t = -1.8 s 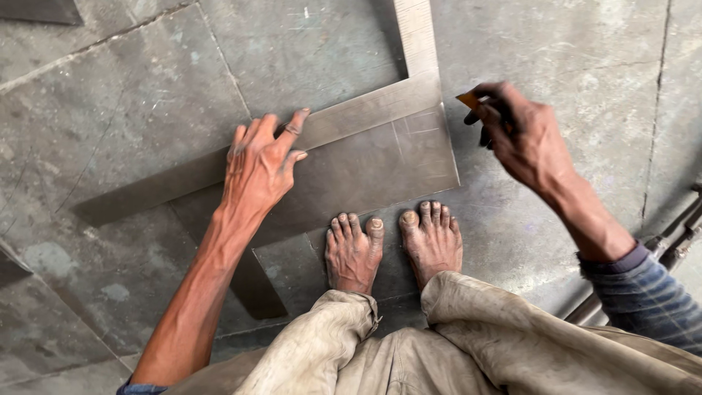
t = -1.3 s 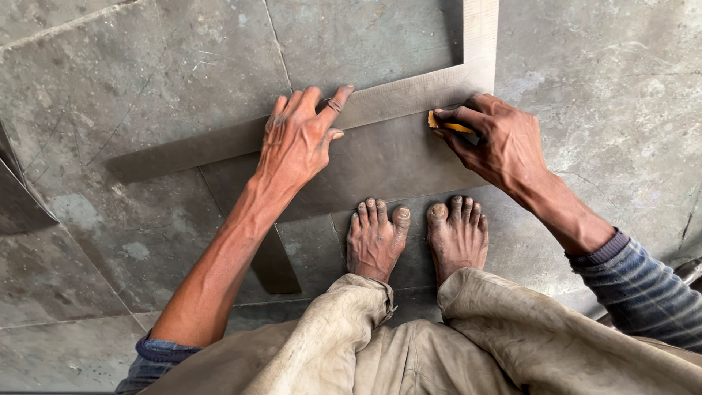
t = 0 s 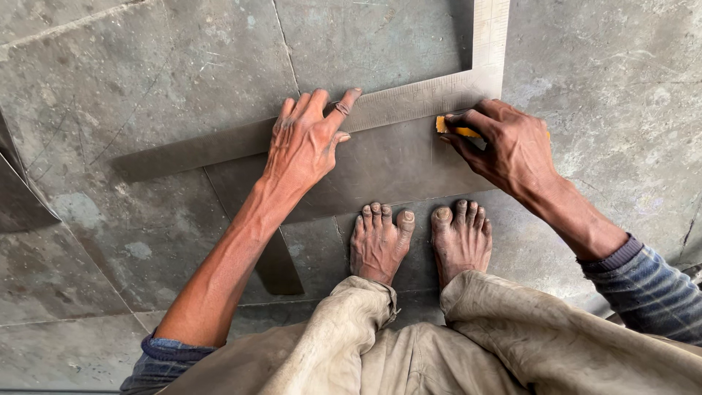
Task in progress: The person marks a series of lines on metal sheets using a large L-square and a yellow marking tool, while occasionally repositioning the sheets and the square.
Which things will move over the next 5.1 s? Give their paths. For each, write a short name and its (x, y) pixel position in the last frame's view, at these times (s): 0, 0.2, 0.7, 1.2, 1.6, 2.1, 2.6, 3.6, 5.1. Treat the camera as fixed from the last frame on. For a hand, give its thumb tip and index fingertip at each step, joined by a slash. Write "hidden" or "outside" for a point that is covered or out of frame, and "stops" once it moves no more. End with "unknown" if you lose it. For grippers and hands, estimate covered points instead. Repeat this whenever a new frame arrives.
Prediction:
yellow marking tool: (465, 131) (461, 131) (464, 129) (464, 139) (464, 126) (453, 130) (448, 207) (441, 131) (454, 185)
left hand: (343, 135)/(356, 92) (342, 134)/(356, 92) (342, 135)/(356, 91) (343, 137)/(355, 93) (341, 135)/(353, 91) (343, 133)/(355, 89) (345, 133)/(356, 87) (341, 129)/(352, 84) (338, 134)/(339, 87)
right hand: (449, 141)/(459, 124) (445, 140)/(455, 124) (446, 134)/(456, 119) (459, 157)/(460, 143) (450, 141)/(463, 133) (441, 136)/(444, 121) (447, 183)/(445, 170) (427, 135)/(431, 117) (447, 182)/(451, 161)

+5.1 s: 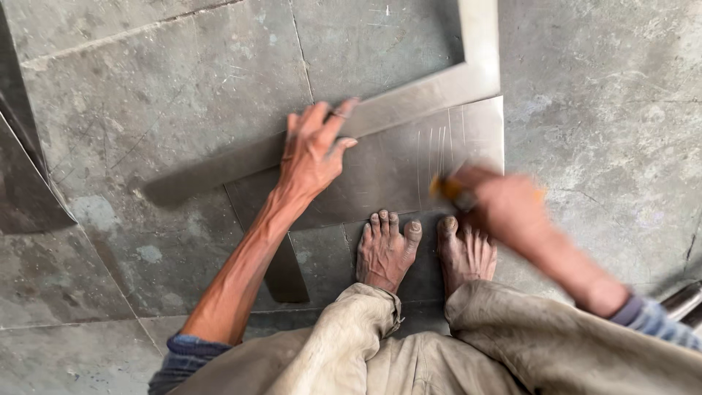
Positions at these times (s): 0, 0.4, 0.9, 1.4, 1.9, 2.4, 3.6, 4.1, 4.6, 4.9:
steel L-square: (384, 111) (265, 116) (322, 138) (320, 139) (319, 137) (323, 139) (328, 133) (328, 135) (307, 117) (304, 120)
yellow marking tool: (455, 191) (463, 131) (465, 45) (419, 55) (422, 55) (447, 64) (408, 159) (410, 148) (380, 207) (375, 158)
L-shaped metal sheet with scribed lines: (371, 170) (371, 170) (371, 170) (371, 170) (371, 170) (371, 170) (371, 170) (371, 170) (367, 156) (333, 86)
left hand: (347, 142)/(350, 98) (262, 161)/(235, 122) (296, 179)/(283, 138) (294, 167)/(298, 123) (294, 164)/(298, 122) (298, 160)/(302, 122) (304, 158)/(309, 120) (303, 158)/(309, 120) (288, 152)/(277, 109) (284, 156)/(273, 114)
right hand: (449, 188)/(452, 169) (447, 137)/(454, 127) (442, 101)/(441, 46) (417, 87)/(421, 47) (419, 89)/(422, 49) (431, 96)/(443, 61) (409, 178)/(416, 174) (398, 156)/(405, 140) (382, 206)/(360, 165) (393, 165)/(374, 135)

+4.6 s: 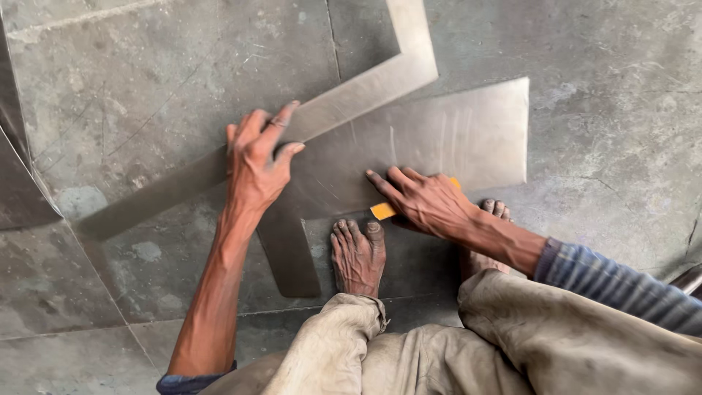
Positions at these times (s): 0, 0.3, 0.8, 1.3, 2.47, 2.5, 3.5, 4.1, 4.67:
steel L-square: (324, 114) (321, 116) (370, 103) (374, 94) (379, 95) (379, 95) (386, 89) (385, 91) (381, 98)
yellow marking tool: (391, 208) (388, 158) (556, 102) (549, 73) (454, 139) (445, 170) (441, 176) (447, 117) (523, 57)
L-shaped metal sheet with scribed lines: (384, 156) (356, 82) (355, 52) stops
left hand: (301, 149)/(294, 104) (298, 153)/(291, 108) (342, 126)/(355, 82) (346, 121)/(359, 75) (349, 118)/(361, 75) (350, 117)/(362, 73) (354, 114)/(367, 69) (356, 115)/(370, 71) (345, 115)/(355, 74)
right hand: (393, 208)/(372, 165) (406, 167)/(389, 135) (531, 125)/(537, 77) (539, 91)/(549, 63) (445, 142)/(449, 136) (440, 158)/(442, 152) (434, 163)/(434, 147) (435, 122)/(440, 108) (491, 86)/(509, 72)

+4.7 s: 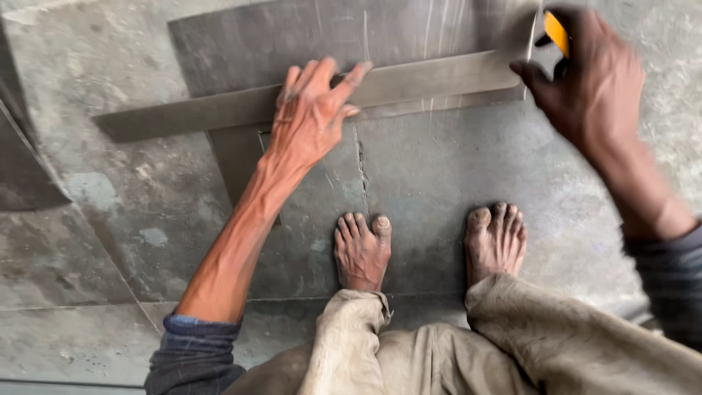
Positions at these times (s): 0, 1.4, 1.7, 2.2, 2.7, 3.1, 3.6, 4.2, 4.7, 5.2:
steel L-square: (393, 84) (330, 91) (329, 91) (329, 87) (271, 170) (308, 173) (319, 160) (327, 153) (326, 162) (331, 164)
yellow marking tool: (558, 35) (418, 113) (412, 111) (459, 117) (549, 60) (481, 103) outside (510, 56) outside (461, 135)
L-shaped metal sheet with scribed lines: (355, 53) (355, 53) (355, 53) (355, 53) (343, 46) (412, 32) stops
left hand: (353, 105)/(363, 60) (296, 115)/(301, 71) (298, 115)/(303, 71) (287, 118)/(295, 62) (230, 208)/(232, 162) (269, 207)/(271, 164) (220, 211)/(211, 183) (222, 189)/(217, 169) (220, 196)/(214, 176) (219, 192)/(215, 175)
right hand: (518, 70)/(540, 52) (411, 123)/(413, 106) (407, 121)/(409, 103) (469, 122)/(472, 106) (512, 73)/(514, 80) (487, 106)/(473, 100) (458, 125)/(469, 110) (524, 79)/(519, 68) (469, 26)/outside (474, 150)/(455, 112)

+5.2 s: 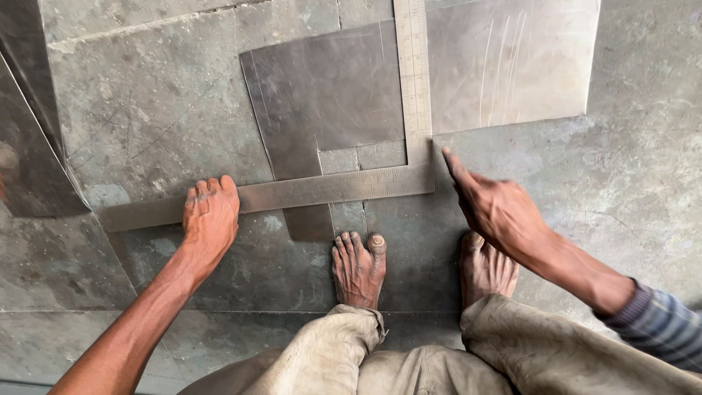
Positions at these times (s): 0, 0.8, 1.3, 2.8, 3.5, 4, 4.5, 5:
steel L-square: (332, 189) (334, 186) (369, 176) (364, 176) (372, 168) stops
yellow marking tool: (453, 168) (468, 174) (595, 135) (520, 56) (519, 151) (503, 156) (543, 37) (524, 101)
left hand: (224, 210)/(222, 193) (227, 206)/(228, 194) (259, 195)/(259, 184) (256, 192)/(257, 182) (258, 194)/(260, 181) (262, 191)/(263, 177) stops
right hand: (465, 182)/(448, 146) (483, 204)/(482, 162) (593, 162)/(605, 131) (527, 84)/(529, 41) (521, 189)/(529, 155) (511, 187)/(509, 154) (553, 73)/(554, 35) (525, 125)/(535, 85)

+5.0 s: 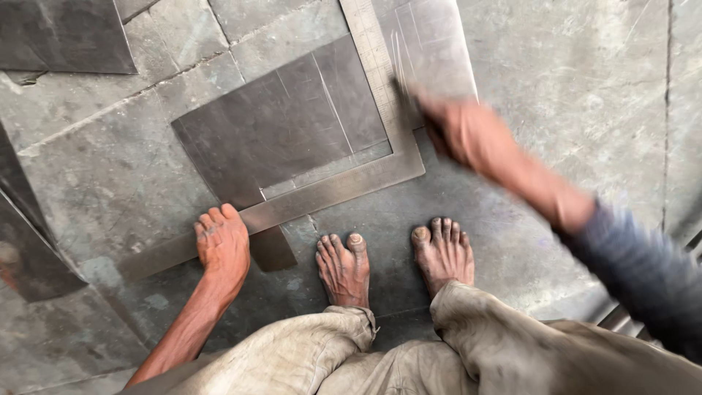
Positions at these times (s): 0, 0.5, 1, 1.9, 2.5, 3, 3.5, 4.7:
steel L-square: (330, 192) (329, 192) (335, 185) (339, 187) (337, 188) (340, 188) (339, 188) (318, 183)
yellow marking tool: (417, 104) (421, 119) (405, 171) (434, 61) (452, 167) (427, 102) (427, 52) (499, 91)
left hand: (230, 226)/(227, 219) (227, 224)/(224, 216) (233, 228)/(231, 216) (236, 228)/(232, 215) (234, 226)/(231, 215) (237, 225)/(235, 216) (237, 230)/(233, 216) (227, 241)/(217, 216)
right hand: (427, 124)/(419, 89) (442, 151)/(428, 117) (432, 179)/(435, 170) (452, 78)/(449, 53) (457, 177)/(440, 143) (442, 121)/(430, 86) (442, 77)/(433, 45) (510, 116)/(502, 101)

